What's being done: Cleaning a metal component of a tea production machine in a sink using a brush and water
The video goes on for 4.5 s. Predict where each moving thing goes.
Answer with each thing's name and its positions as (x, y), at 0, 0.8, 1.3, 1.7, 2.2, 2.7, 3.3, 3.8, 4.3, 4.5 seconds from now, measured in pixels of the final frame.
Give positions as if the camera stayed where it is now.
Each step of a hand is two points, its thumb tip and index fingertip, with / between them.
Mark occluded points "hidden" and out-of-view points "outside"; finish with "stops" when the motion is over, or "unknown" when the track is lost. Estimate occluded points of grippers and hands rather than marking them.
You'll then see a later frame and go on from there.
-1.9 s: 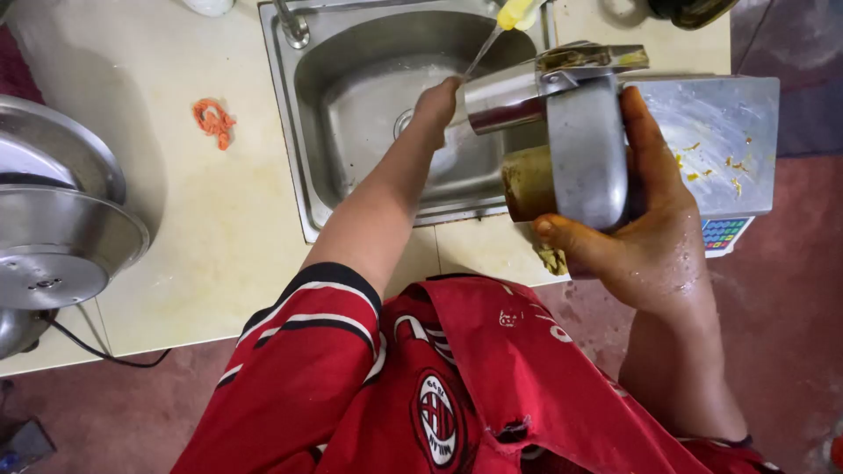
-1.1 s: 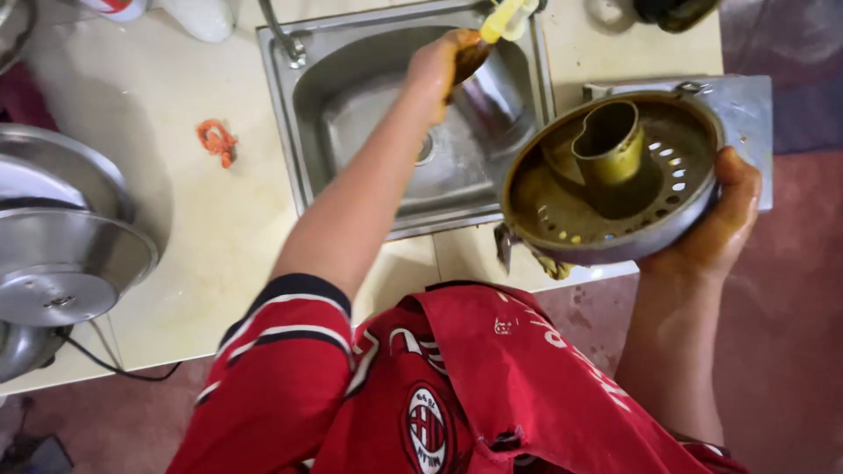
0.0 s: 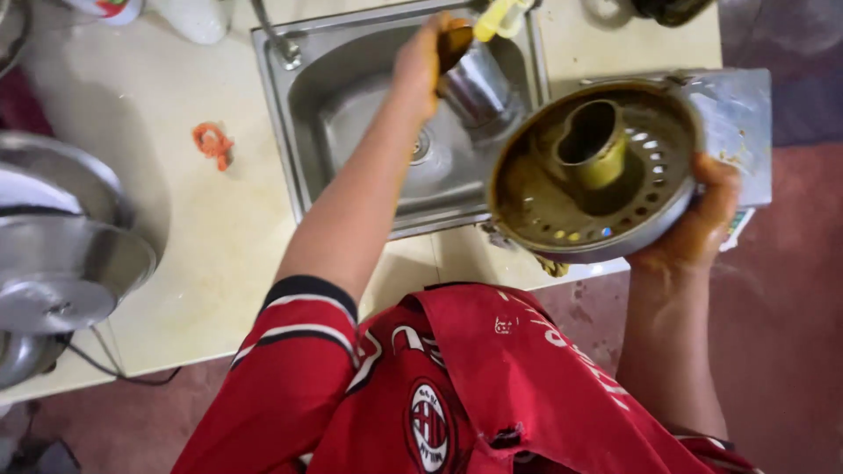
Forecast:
grey metal machine housing with steel tube: (580, 155) (594, 151) (573, 129) (601, 137) (550, 131) (458, 99) (442, 71) (401, 54) (366, 78) (359, 89)
left hand: (445, 17)/(464, 23) (446, 38)/(456, 73) (486, 42)/(497, 65) (487, 62)/(461, 79) (434, 92)/(411, 92) (418, 28)/(394, 39) outside/(376, 7) outside (263, 45)/(313, 26) (256, 59)/(304, 45)
right hand: (703, 162)/(662, 114) (675, 155)/(646, 132) (531, 225)/(634, 97) (694, 156)/(679, 154) (661, 138)/(626, 100) (538, 131)/(544, 100) (465, 161)/(495, 117) (460, 160)/(474, 112) (479, 136)/(474, 123) (472, 136)/(470, 123)

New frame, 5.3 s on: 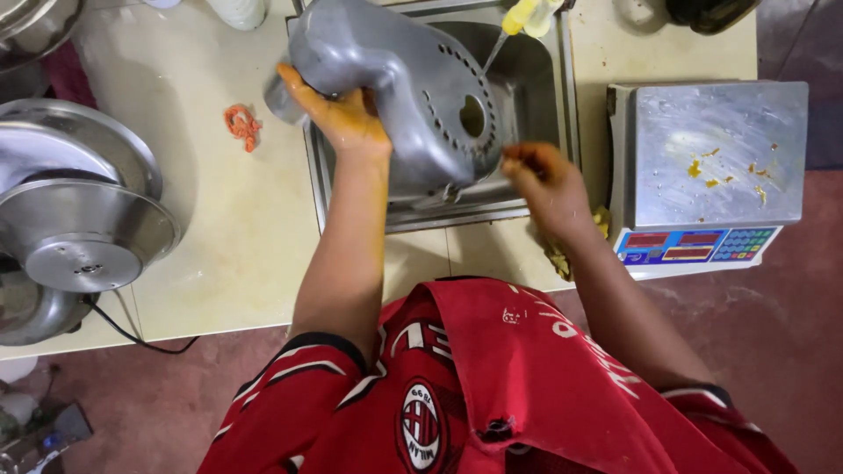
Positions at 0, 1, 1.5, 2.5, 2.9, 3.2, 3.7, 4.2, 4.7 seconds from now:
grey metal machine housing with steel tube: (395, 95) (402, 163) (394, 172) (353, 133) (373, 127) (381, 123) (425, 123) (405, 167) (415, 169)
left hand: (286, 74)/(327, 55) (372, 229)/(447, 156) (351, 249)/(441, 173) (353, 97)/(420, 63) (361, 76)/(417, 50) (352, 51)/(400, 32) (330, 61)/(368, 53) (369, 145)/(355, 139) (389, 161)/(351, 116)
right hand: (509, 167)/(508, 152) (492, 103)/(490, 78) (500, 101)/(502, 74) (526, 108)/(519, 53) (543, 121)/(518, 41) (580, 95)/(549, 46) (538, 79)/(521, 114) (470, 129)/(472, 149) (475, 126)/(477, 140)

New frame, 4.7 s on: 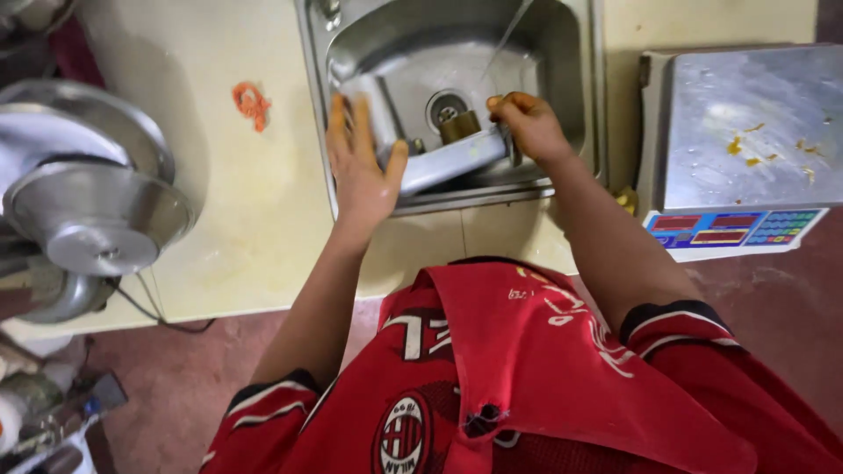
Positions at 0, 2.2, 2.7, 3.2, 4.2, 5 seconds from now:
grey metal machine housing with steel tube: (428, 151) (420, 159) (422, 138) (444, 127) (427, 141) (409, 140)
left hand: (400, 144)/(360, 97) (432, 191)/(412, 164) (437, 173)/(417, 147) (442, 160)/(419, 134) (435, 170)/(408, 144) (397, 156)/(396, 150)

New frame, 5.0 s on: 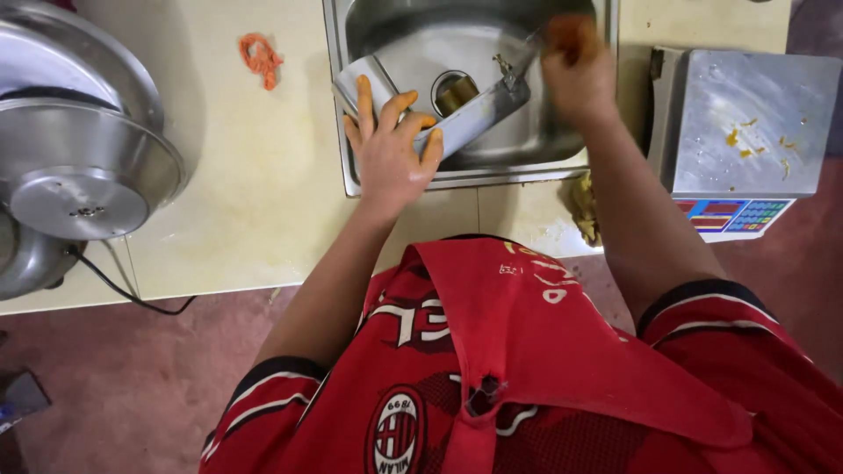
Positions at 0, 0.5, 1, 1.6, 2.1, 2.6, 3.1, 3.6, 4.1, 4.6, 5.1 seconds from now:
grey metal machine housing with steel tube: (448, 118) (409, 101) (401, 114) (433, 116) (429, 119) (426, 117) (427, 118) (414, 118) (405, 133) (421, 100) (442, 119)
orange mesh scrubber: (261, 59) (261, 59) (261, 59) (261, 59) (261, 59) (261, 59) (261, 59) (261, 59) (257, 59) (344, 2) (469, 115)
clear soap bottle with yellow cap: hidden hidden outside outside (344, 19) (344, 14) outside outside outside hidden hidden
left hand: (436, 134)/(432, 129) (429, 139)/(418, 124) (423, 132)/(413, 125) (430, 137)/(419, 126) (430, 137)/(420, 127) (427, 136)/(418, 127) (429, 138)/(419, 131) (426, 139)/(417, 131) (423, 134)/(417, 123) (445, 138)/(422, 115) (453, 156)/(433, 121)
right hand: (557, 57)/(552, 29) (371, 8)/outside outside (333, 6)/outside (358, 41)/outside (353, 31)/outside outside outside (251, 61)/(235, 43) (339, 6)/(352, 5) (477, 113)/(475, 103)

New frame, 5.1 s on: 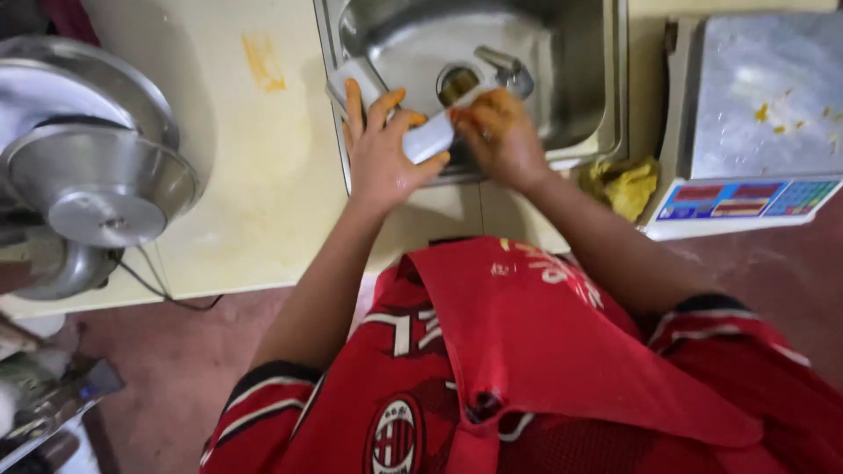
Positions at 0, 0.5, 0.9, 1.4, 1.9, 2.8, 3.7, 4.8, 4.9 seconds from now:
grey metal machine housing with steel tube: (428, 121) (426, 124) (430, 126) (435, 124) (433, 130) (432, 135) (411, 134) stops
orange mesh scrubber: (460, 116) (487, 79) (489, 83) (478, 109) (468, 124) (517, 68) (511, 90) (491, 100) (494, 86)
left hand: (441, 157)/(420, 123) (438, 158)/(417, 127) (438, 159)/(418, 129) (438, 157)/(419, 127) (438, 159)/(419, 129) (413, 175)/(409, 135) (521, 146)/(480, 122) (518, 147)/(480, 119) (516, 145)/(476, 127)
right hand: (464, 114)/(461, 104) (488, 94)/(482, 85) (484, 91)/(486, 80) (473, 118)/(469, 107) (468, 126)/(467, 122) (514, 76)/(512, 80) (502, 98)/(514, 99) (493, 109)/(498, 106) (488, 94)/(490, 93)

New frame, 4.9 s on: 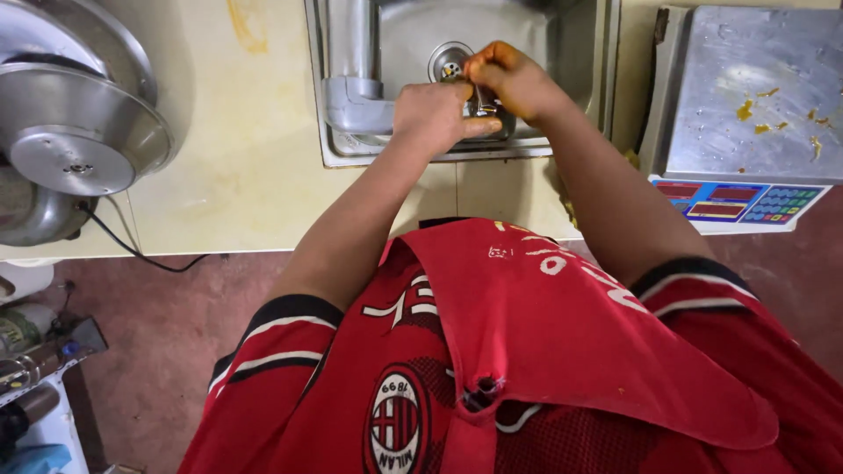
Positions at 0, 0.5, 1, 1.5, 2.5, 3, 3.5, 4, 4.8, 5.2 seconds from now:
grey metal machine housing with steel tube: (389, 103) (386, 104) (385, 106) (386, 106) (387, 105) (386, 109) (385, 103) (387, 103) (388, 99) (420, 105)
orange mesh scrubber: (478, 62) (500, 63) (478, 93) (485, 96) (471, 77) (491, 60) (494, 92) (491, 90) (494, 74) (509, 86)
left hand: (499, 125)/(461, 105) (500, 126)/(472, 95) (474, 126)/(465, 105) (490, 126)/(463, 99) (483, 124)/(466, 83) (487, 123)/(474, 60) (498, 125)/(468, 65) (500, 127)/(469, 65) (491, 122)/(475, 46) (466, 107)/(467, 76)
right hand: (472, 70)/(475, 69) (506, 28)/(512, 23) (480, 97)/(477, 83) (485, 101)/(484, 96) (474, 89)/(484, 90) (487, 62)/(489, 60) (495, 92)/(491, 90) (490, 88)/(489, 91) (488, 67)/(483, 61) (505, 98)/(497, 82)

